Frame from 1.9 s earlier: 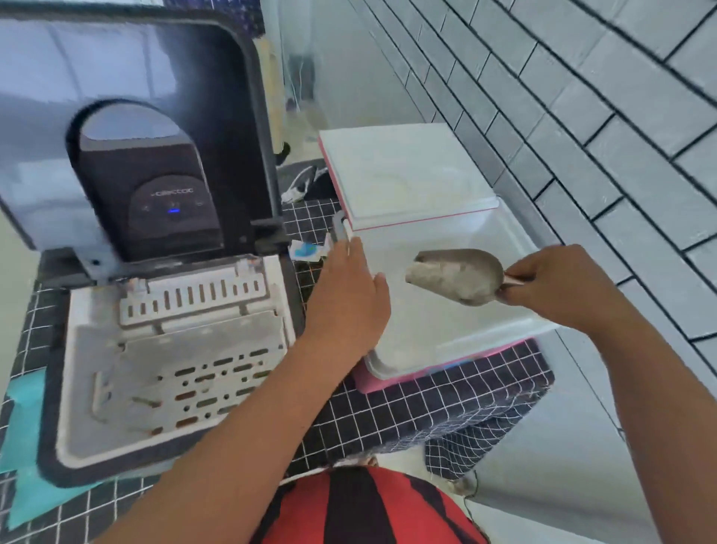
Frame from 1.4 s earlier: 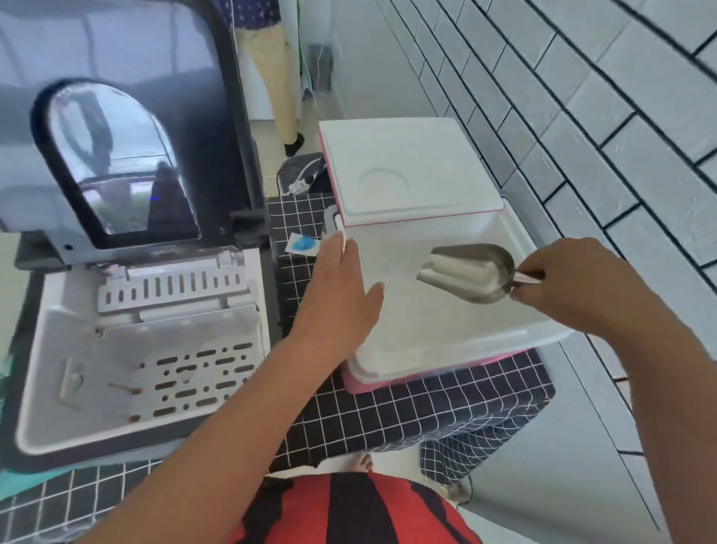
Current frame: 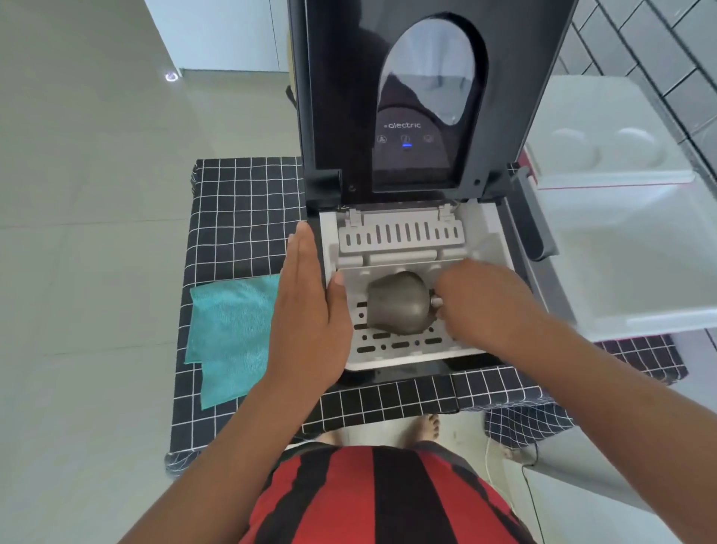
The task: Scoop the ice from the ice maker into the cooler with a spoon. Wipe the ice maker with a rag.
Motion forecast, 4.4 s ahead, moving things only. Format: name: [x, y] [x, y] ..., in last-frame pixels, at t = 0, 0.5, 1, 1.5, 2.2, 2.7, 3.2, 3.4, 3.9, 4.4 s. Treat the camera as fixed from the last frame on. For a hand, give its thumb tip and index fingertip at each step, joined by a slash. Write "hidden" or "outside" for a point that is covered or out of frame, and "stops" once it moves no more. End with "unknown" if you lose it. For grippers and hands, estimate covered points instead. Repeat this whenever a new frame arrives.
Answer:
metal ice scoop: [401, 303] [406, 320] [380, 312] [392, 304] [437, 276] [662, 240] [662, 252] [601, 282] [546, 303] [577, 300]
left hand: [337, 271]/[302, 221] [337, 272]/[302, 224] [338, 272]/[311, 219] [334, 272]/[313, 224] [341, 257]/[325, 211] [569, 207]/[559, 162] [581, 248]/[543, 208] [571, 252]/[544, 212] [569, 251]/[545, 211] [598, 236]/[586, 207]
right hand: [443, 301]/[438, 298] [447, 315]/[458, 316] [423, 307]/[420, 306] [428, 299]/[427, 291] [487, 281]/[483, 276] [707, 264]/outside [711, 251]/[697, 250] [640, 281]/[627, 271] [585, 302]/[567, 290] [602, 251]/[591, 238]

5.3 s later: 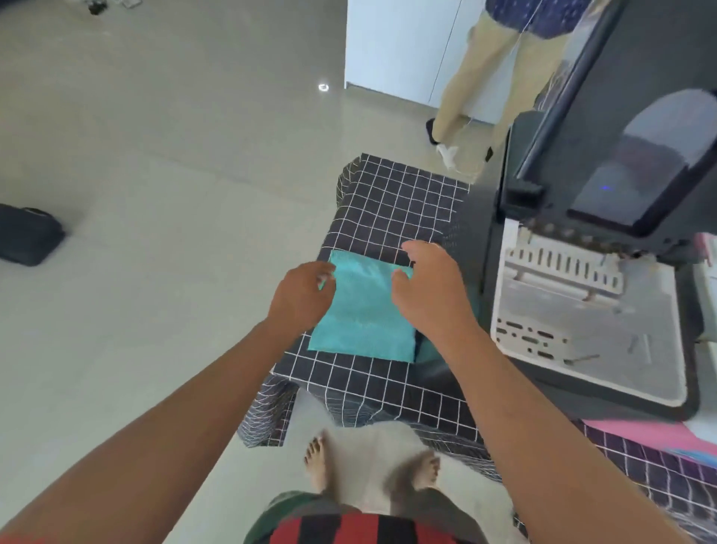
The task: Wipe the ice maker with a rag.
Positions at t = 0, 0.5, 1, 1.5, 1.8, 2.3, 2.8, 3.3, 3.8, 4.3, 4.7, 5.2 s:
teal rag: [364, 308] [363, 308] [393, 293] [471, 323] [484, 262] [477, 348] [551, 415] [674, 442] [675, 438] [661, 403] [683, 357] [668, 370]
left hand: [330, 279]/[334, 270] [359, 283]/[360, 253] [364, 254]/[364, 252] [497, 313]/[506, 289] [458, 258]/[492, 248] [495, 345]/[502, 328] [629, 413]/[620, 388] [667, 429]/[680, 411] [639, 416]/[619, 370] [626, 414]/[633, 372] [623, 402]/[634, 372] [622, 405]/[633, 375]
right hand: [400, 268]/[403, 239] [394, 305]/[410, 281] [427, 275]/[428, 258] [521, 339]/[515, 319] [544, 351]/[527, 335] [623, 395]/[609, 360] [630, 425]/[639, 372] outside [691, 392]/[692, 356] [677, 357]/[678, 314] [701, 299]/[674, 271] [690, 314]/[666, 282]

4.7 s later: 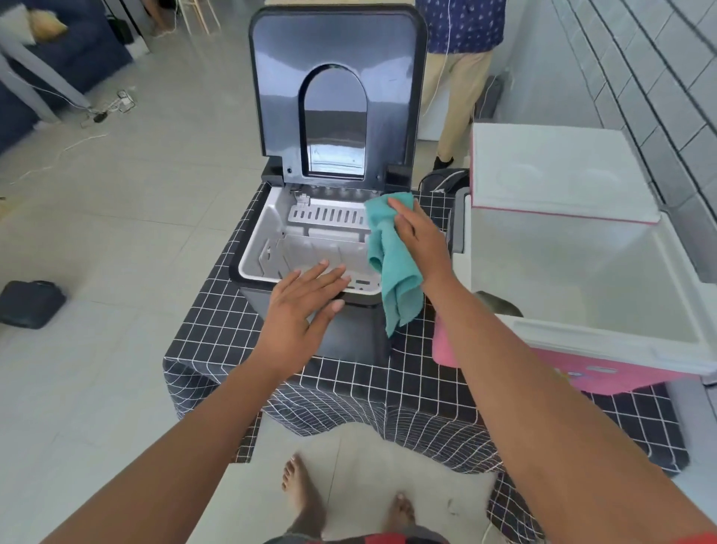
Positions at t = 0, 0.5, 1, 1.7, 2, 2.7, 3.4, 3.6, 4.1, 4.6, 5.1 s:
teal rag: [394, 260] [391, 274] [381, 348] [323, 335] [272, 321] [231, 263] [249, 239] [229, 284] [230, 284] [222, 256] [215, 299]
left hand: [338, 300]/[347, 276] [338, 302]/[345, 278] [351, 311]/[346, 277] [306, 305]/[313, 279] [248, 288]/[246, 252] [229, 233]/[247, 213] [252, 217]/[262, 206] [235, 250]/[246, 238] [237, 238]/[242, 224] [224, 217]/[227, 202] [227, 258]/[231, 242]
right hand: [398, 213]/[389, 199] [395, 227]/[390, 209] [378, 314]/[379, 282] [340, 316]/[343, 289] [290, 296]/[288, 281] [249, 292]/[242, 250] [246, 291]/[251, 249] [252, 294]/[256, 262] [262, 295]/[261, 270] [267, 286]/[272, 266] [269, 276]/[273, 259]

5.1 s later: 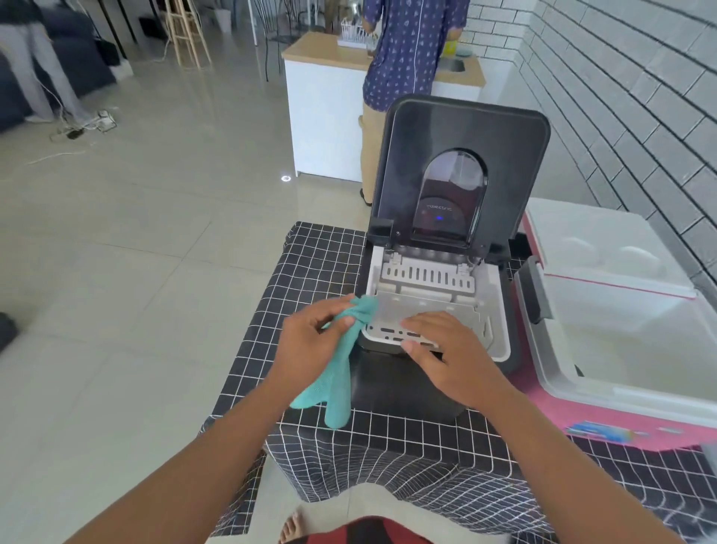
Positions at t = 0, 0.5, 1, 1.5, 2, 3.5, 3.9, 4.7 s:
teal rag: [338, 361] [339, 237] [323, 182] [377, 256] [358, 291] [416, 313] [442, 316] [393, 256]
black ice maker lid: [459, 177] [451, 178] [461, 183] [441, 277] [436, 290] stops
left hand: [351, 319]/[356, 302] [342, 176]/[346, 172] [312, 111]/[321, 108] [415, 213]/[420, 210] [445, 262]/[446, 261] [391, 252]/[396, 234] [462, 278]/[443, 261] [411, 252]/[405, 227]
right hand: [406, 341]/[399, 322] [446, 142]/[470, 86] [481, 143]/[483, 115] [442, 337]/[453, 302] [457, 338]/[461, 311] [435, 297]/[440, 267] [497, 272]/[496, 252] [480, 255]/[492, 234]

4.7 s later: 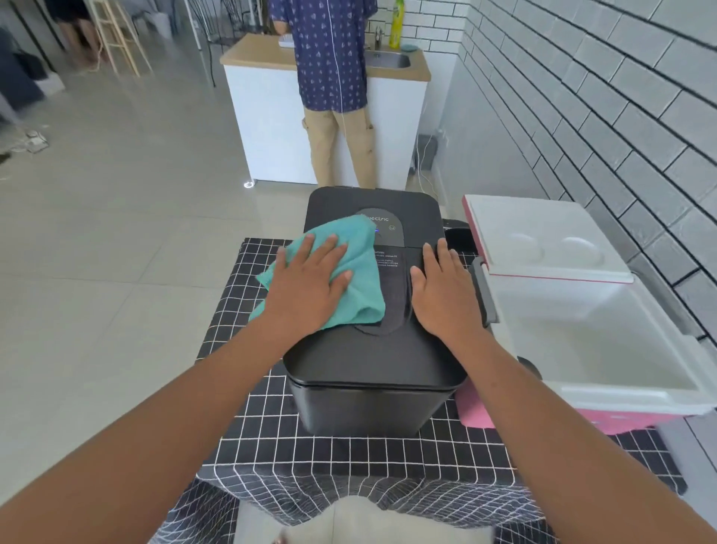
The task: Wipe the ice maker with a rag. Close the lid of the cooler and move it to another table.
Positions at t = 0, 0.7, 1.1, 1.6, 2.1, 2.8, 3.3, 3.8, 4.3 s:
teal rag: [336, 273] [358, 346] [329, 380] [184, 430] [223, 400] [235, 401] stops
left hand: [345, 273]/[339, 245] [352, 297]/[338, 266] [281, 343]/[274, 346] [172, 356]/[168, 358] [220, 348]/[216, 351] [186, 274]/[195, 274] [353, 174]/[363, 182] [558, 252]/[531, 226] [557, 241]/[494, 213]
right hand: [417, 267]/[430, 243] [399, 297]/[410, 266] [363, 326]/[367, 321] [239, 384]/[200, 358] [260, 376]/[250, 350] [221, 301]/[231, 277] [413, 212]/[428, 187] [629, 244]/[650, 227] [565, 273]/[569, 247]

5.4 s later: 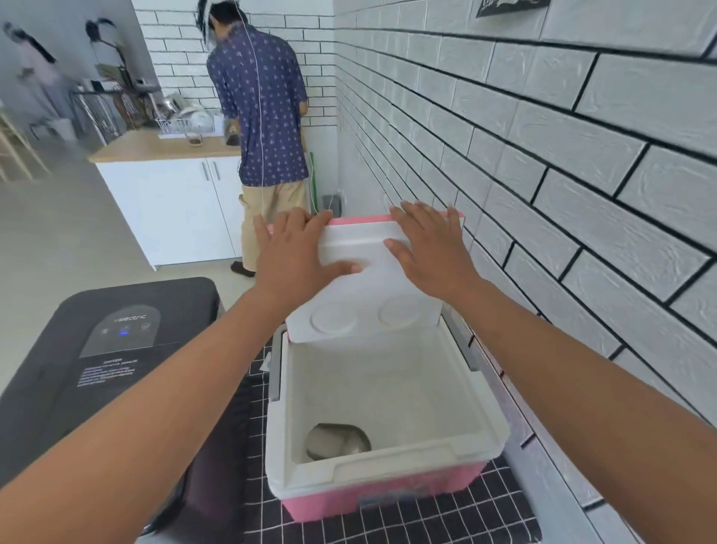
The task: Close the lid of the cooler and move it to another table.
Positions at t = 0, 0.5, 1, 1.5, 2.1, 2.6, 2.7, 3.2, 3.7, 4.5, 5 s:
pink and white cooler: [379, 415] [379, 415] [379, 415] [379, 415] [379, 415] [379, 415] [379, 415] [384, 405] [369, 431] outside hidden
pink and white cooler lid: [361, 275] [380, 305] [377, 377] [377, 392] [378, 389] [378, 398] [378, 398] [378, 398] [377, 409] outside hidden
left hand: [359, 262]/[325, 215] [359, 299]/[332, 290] [371, 420]/[348, 380] [374, 477]/[346, 404] [361, 418]/[338, 378] [346, 347]/[318, 320] [350, 350]/[324, 320] [353, 339]/[355, 300] [347, 338]/[374, 309] outside/[555, 511] unknown
right hand: [392, 239]/[396, 208] [413, 293]/[415, 262] [428, 416]/[436, 360] [417, 449]/[420, 387] [402, 410]/[408, 373] [390, 355]/[392, 312] [390, 359]/[387, 313] [403, 315]/[389, 298] [418, 337]/[401, 310] outside unknown

